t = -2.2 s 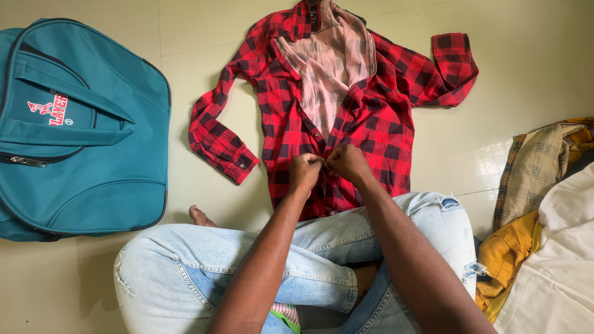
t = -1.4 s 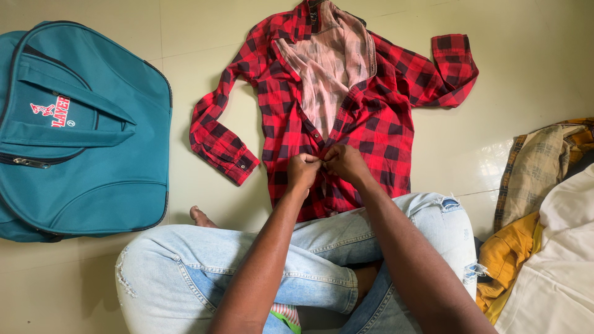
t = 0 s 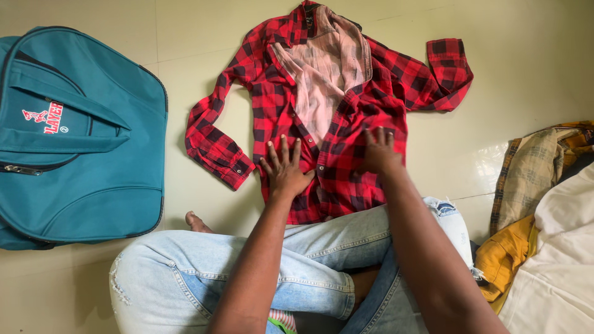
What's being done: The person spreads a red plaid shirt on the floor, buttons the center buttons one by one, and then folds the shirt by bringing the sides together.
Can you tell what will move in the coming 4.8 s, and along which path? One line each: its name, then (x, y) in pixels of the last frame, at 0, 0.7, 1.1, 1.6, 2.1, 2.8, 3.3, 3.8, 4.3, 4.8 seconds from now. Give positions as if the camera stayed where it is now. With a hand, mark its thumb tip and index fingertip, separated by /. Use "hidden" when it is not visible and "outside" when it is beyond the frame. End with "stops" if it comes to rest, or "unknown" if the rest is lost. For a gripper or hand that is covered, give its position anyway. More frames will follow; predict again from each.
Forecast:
red plaid shirt: (332, 123) (325, 118) (323, 113) stops
left hand: (317, 173)/(297, 138) (296, 149)/(296, 133) (295, 149)/(298, 140) (304, 140)/(305, 137) (305, 137)/(295, 137) (310, 134)/(307, 129) (316, 145)/(311, 141) stops
right hand: (358, 174)/(372, 127) (331, 140)/(330, 138) (315, 142)/(317, 140) (325, 139)/(323, 132) (329, 142)/(328, 128) (322, 141)/(323, 138) stops

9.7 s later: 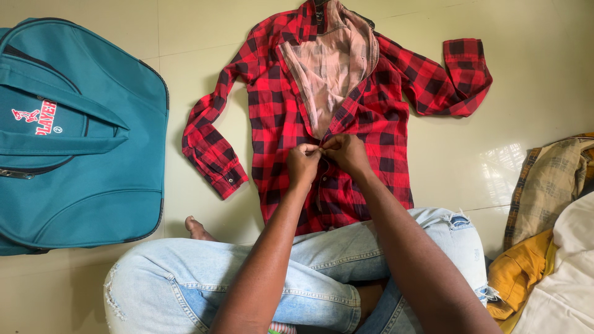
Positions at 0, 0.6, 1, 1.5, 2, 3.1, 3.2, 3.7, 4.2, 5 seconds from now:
red plaid shirt: (329, 117) (329, 116) (329, 117) (329, 117) (330, 117) (329, 134) (327, 131) (330, 124) stops
left hand: (320, 149)/(318, 148) (320, 148)/(320, 147) (320, 148)/(319, 149) (319, 149)/(320, 149) (319, 148)/(318, 149) (309, 176)/(307, 169) (311, 167)/(304, 164) (317, 145)/(309, 148) (319, 147)/(323, 139) (334, 146)/(327, 140)
right hand: (325, 152)/(326, 147) (325, 152)/(326, 147) (325, 151)/(326, 147) (327, 151)/(326, 144) (326, 150)/(325, 146) (330, 224)/(332, 209) (334, 218)/(334, 208) (340, 144)/(340, 135) (343, 144)/(345, 142) (335, 139)/(334, 144)

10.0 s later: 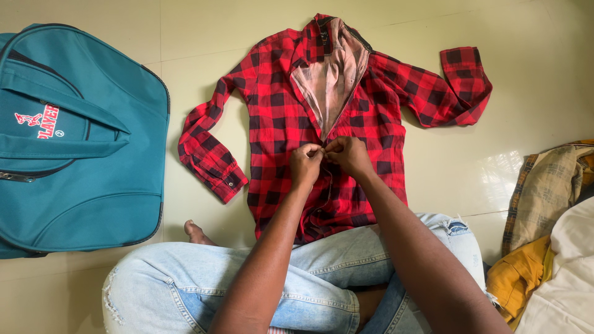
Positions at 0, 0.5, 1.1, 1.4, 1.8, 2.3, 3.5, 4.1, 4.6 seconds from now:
red plaid shirt: (327, 129) (327, 130) (326, 129) (325, 130) (322, 136) (327, 159) (322, 147) (322, 149) (326, 145)
left hand: (321, 149)/(321, 147) (321, 150)/(320, 148) (320, 151)/(319, 147) (319, 151)/(318, 147) (308, 170)/(293, 146) (311, 244)/(285, 202) (320, 156)/(323, 147) (321, 147)/(315, 148) (319, 148)/(314, 145)
right hand: (329, 154)/(328, 151) (328, 154)/(328, 150) (328, 156)/(328, 149) (328, 155)/(327, 150) (341, 156)/(346, 152) (350, 235)/(356, 231) (338, 153)/(339, 144) (341, 150)/(340, 146) (330, 146)/(326, 142)

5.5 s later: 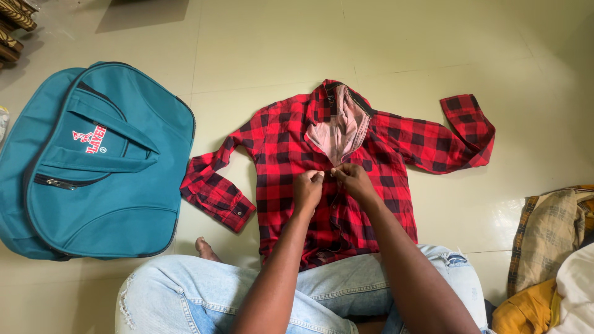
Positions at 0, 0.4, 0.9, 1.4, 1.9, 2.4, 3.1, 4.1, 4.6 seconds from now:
right hand: (333, 169)/(332, 175) (331, 173)/(333, 176) (340, 175)/(346, 160) (336, 172)/(336, 171) (333, 174)/(332, 175) (333, 175)/(335, 172) (332, 172)/(332, 168) (332, 174)/(332, 170) (334, 168)/(336, 166)

